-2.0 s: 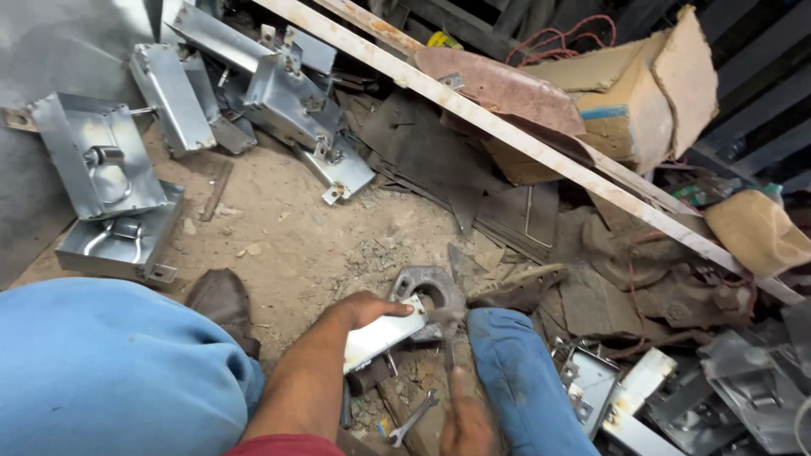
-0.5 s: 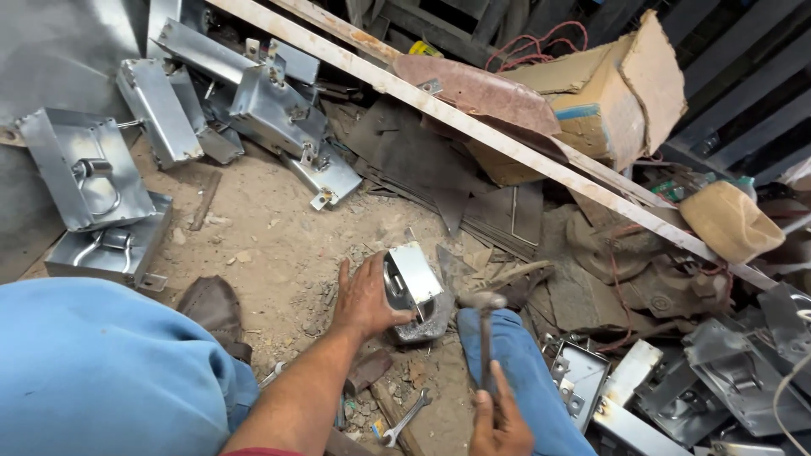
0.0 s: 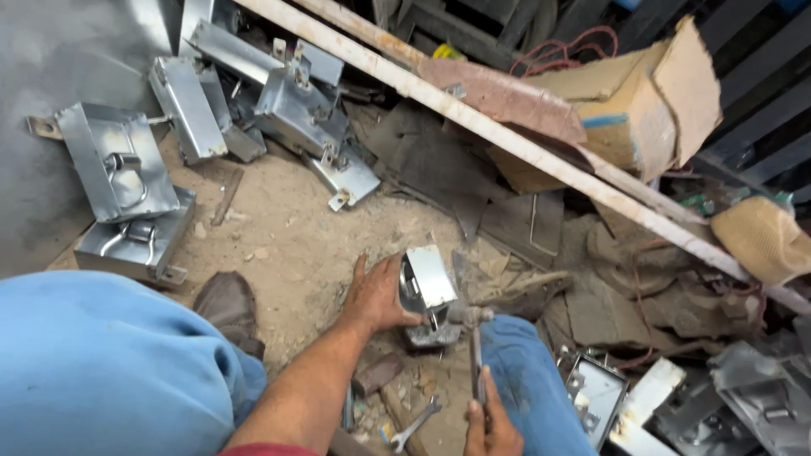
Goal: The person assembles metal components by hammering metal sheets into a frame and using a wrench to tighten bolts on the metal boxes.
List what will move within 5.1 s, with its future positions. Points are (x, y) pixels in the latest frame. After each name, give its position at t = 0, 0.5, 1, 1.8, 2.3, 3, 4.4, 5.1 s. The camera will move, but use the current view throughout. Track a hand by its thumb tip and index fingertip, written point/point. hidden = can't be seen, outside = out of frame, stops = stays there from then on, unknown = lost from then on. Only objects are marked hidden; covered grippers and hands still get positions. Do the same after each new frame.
ball-peen hammer: (476, 352) (472, 345) (530, 357) (505, 355) (480, 353) (502, 354) (485, 342) (471, 351)
left hand: (420, 327)/(395, 249) (419, 327)/(400, 247) (422, 332)/(405, 252) (427, 336)/(405, 253) (428, 338)/(406, 256) (430, 339)/(409, 256) (434, 331)/(409, 254) (420, 282)/(411, 257)
right hand: (475, 403)/(486, 370) (466, 394)/(480, 362) (507, 400)/(534, 377) (493, 398)/(514, 373) (476, 401)/(503, 373) (496, 405)/(521, 390) (476, 389)/(494, 363) (474, 397)/(488, 376)

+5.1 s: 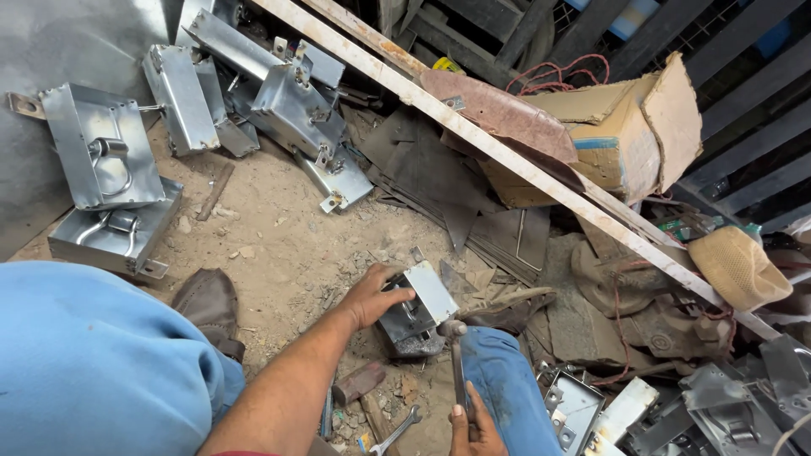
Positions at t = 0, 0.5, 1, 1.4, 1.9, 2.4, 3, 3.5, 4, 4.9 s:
galvanized metal latch box with ring handle: (417, 301) (420, 303) (426, 301) (413, 305) (417, 312) (443, 332) (428, 329) (424, 325) (417, 323) (422, 315)
ball-peen hammer: (457, 364) (461, 364) (478, 362) (495, 370) (481, 365) (496, 370) (427, 347) (434, 334) (448, 318) (454, 408)
left hand: (413, 293)/(404, 266) (399, 307)/(405, 264) (395, 290)/(405, 259) (408, 306)/(435, 282) (412, 320)/(444, 300) (419, 320)/(435, 298) (389, 328)/(398, 293) (389, 327)/(392, 285) (388, 327)/(393, 287) (392, 305)/(394, 281)
right hand: (459, 410)/(473, 389) (461, 408)/(476, 388) (473, 408)/(490, 389) (483, 412)/(497, 397) (475, 407)/(485, 392) (488, 413)/(507, 395) (433, 395)/(441, 363) (442, 381)/(451, 350) (449, 373)/(463, 343) (445, 423)/(450, 410)

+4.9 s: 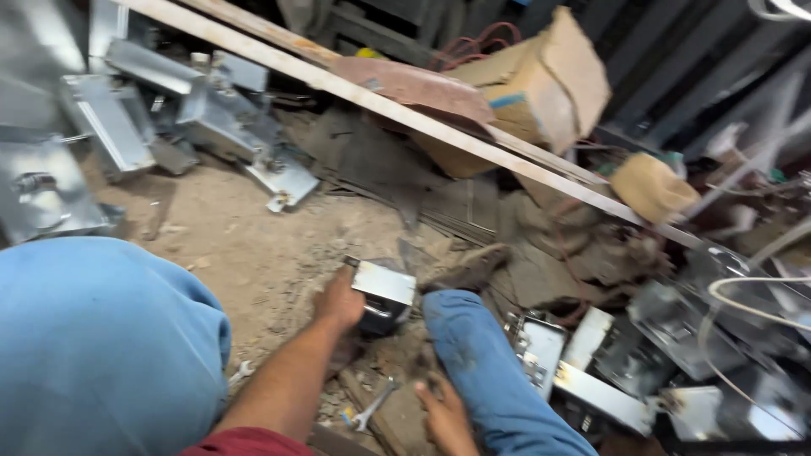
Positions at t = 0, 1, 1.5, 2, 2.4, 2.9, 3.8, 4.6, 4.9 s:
galvanized metal latch box with ring handle: (381, 293) (391, 281) (403, 288) (406, 305) (407, 319) (374, 341) (356, 382) (395, 359) (394, 360)
ball-peen hammer: (428, 374) (398, 400) stops
left hand: (351, 288)/(351, 266) (370, 272)/(363, 251) (379, 283)/(377, 262) (382, 302)/(378, 282) (379, 316)/(380, 289) (366, 348)/(370, 313) (384, 356)/(371, 340) (436, 372)/(393, 303) (429, 376)/(383, 303)
right hand: (421, 389)/(426, 377) (386, 399)/(387, 381) (397, 404)/(398, 386) (404, 408)/(400, 388) (427, 401)/(422, 384) (401, 412)/(427, 379) (393, 378)/(397, 356) (433, 378)/(435, 363) (427, 377)/(431, 364)

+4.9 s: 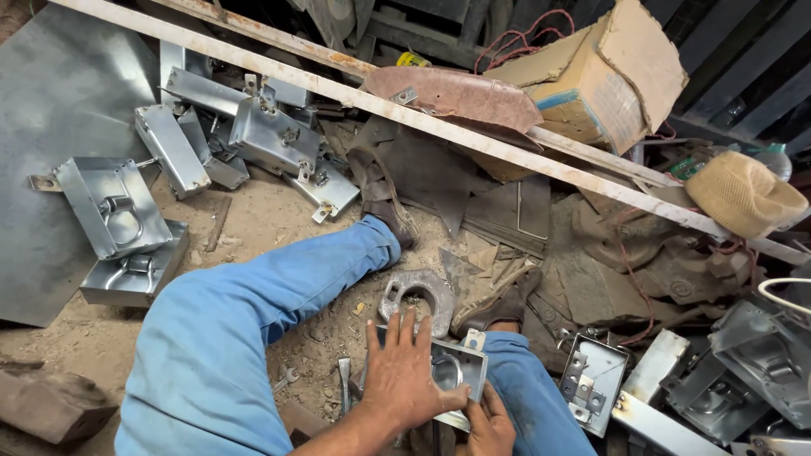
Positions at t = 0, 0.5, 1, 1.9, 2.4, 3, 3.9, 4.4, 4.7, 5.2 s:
galvanized metal latch box with ring handle: (431, 374) (450, 370) (460, 365) (446, 374) (420, 395) (432, 364) (424, 314) (405, 312) (414, 311) (419, 297)
silver open-ended wrench: (398, 418) (398, 418) (398, 418) (398, 418) (398, 418) (398, 418) (398, 418) (399, 408) (411, 404) (419, 383)
left hand: (466, 397)/(418, 316) (479, 397)/(406, 318) (487, 391)/(419, 304) (428, 363)/(382, 299) (399, 384)/(377, 350) (377, 310)/(356, 301) (379, 327)/(375, 330) (378, 329)/(375, 335) (384, 330)/(382, 334) (439, 301)/(434, 283)
right hand: (468, 392)/(473, 378) (477, 392)/(497, 376) (480, 391)/(506, 375) (480, 412)/(486, 382) (470, 415)/(467, 402) (472, 400)/(468, 399) (441, 343)/(412, 351) (394, 455)/(395, 436) outside/(404, 422) (413, 414)/(422, 401)

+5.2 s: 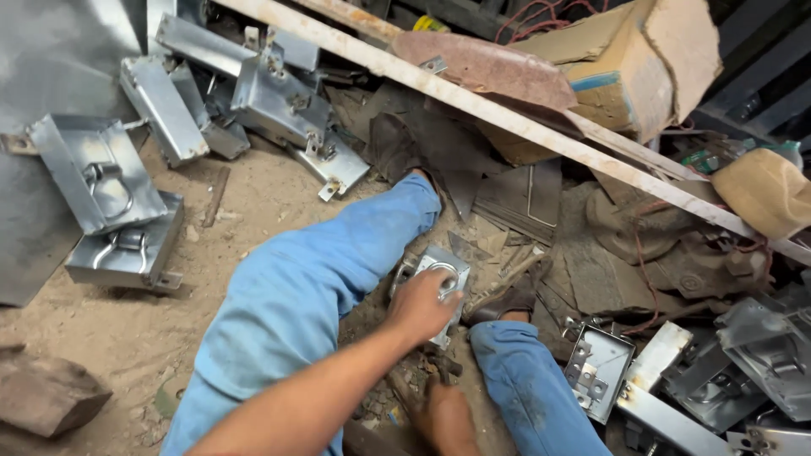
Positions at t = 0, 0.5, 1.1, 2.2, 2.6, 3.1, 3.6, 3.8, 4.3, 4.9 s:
silver open-ended wrench: (433, 377) (495, 335) (468, 292) (466, 298) (440, 324) (527, 339) (479, 351) (461, 336) (456, 302) (454, 304)
left hand: (460, 296)/(453, 277) (451, 270)/(459, 260) (450, 258)/(449, 256) (449, 258)/(454, 255) (446, 258)/(453, 255) (449, 259)/(455, 256) (450, 257)/(454, 256) (448, 260)/(453, 257) stops
right hand: (420, 405)/(428, 392) (502, 347)/(500, 338) (481, 285)/(479, 283) (474, 298)/(470, 296) (439, 347)/(443, 323) (562, 357)/(556, 349) (477, 355)/(472, 343) (464, 345)/(461, 338) (463, 301)/(465, 300) (460, 308)/(460, 305)

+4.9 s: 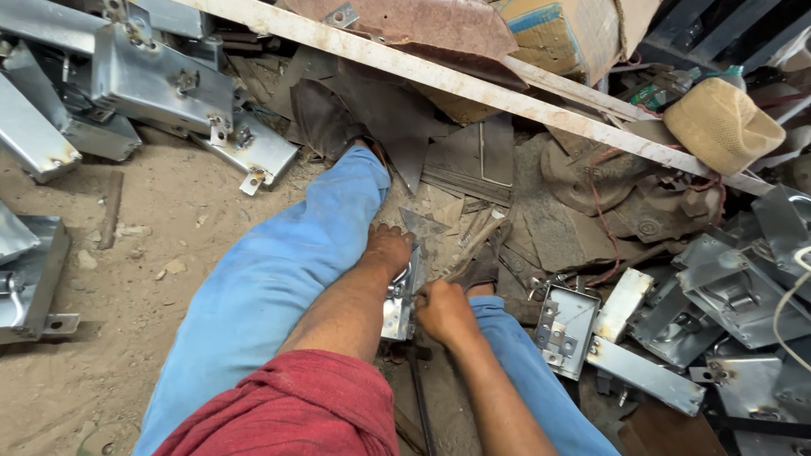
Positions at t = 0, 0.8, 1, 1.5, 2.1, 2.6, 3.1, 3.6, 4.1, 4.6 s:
silver open-ended wrench: (413, 299) (397, 315) (391, 316) (394, 321) (411, 302) (423, 287) (404, 310) (409, 326) (419, 300) (408, 310)
right hand: (420, 300)/(421, 295) (379, 344)/(408, 302) (383, 348)/(406, 301) (388, 353)/(397, 321) (417, 307)/(411, 298) (422, 280)/(423, 290) (407, 306)/(406, 308) (412, 339)/(413, 323) (421, 292)/(425, 308) (412, 296)/(413, 283)

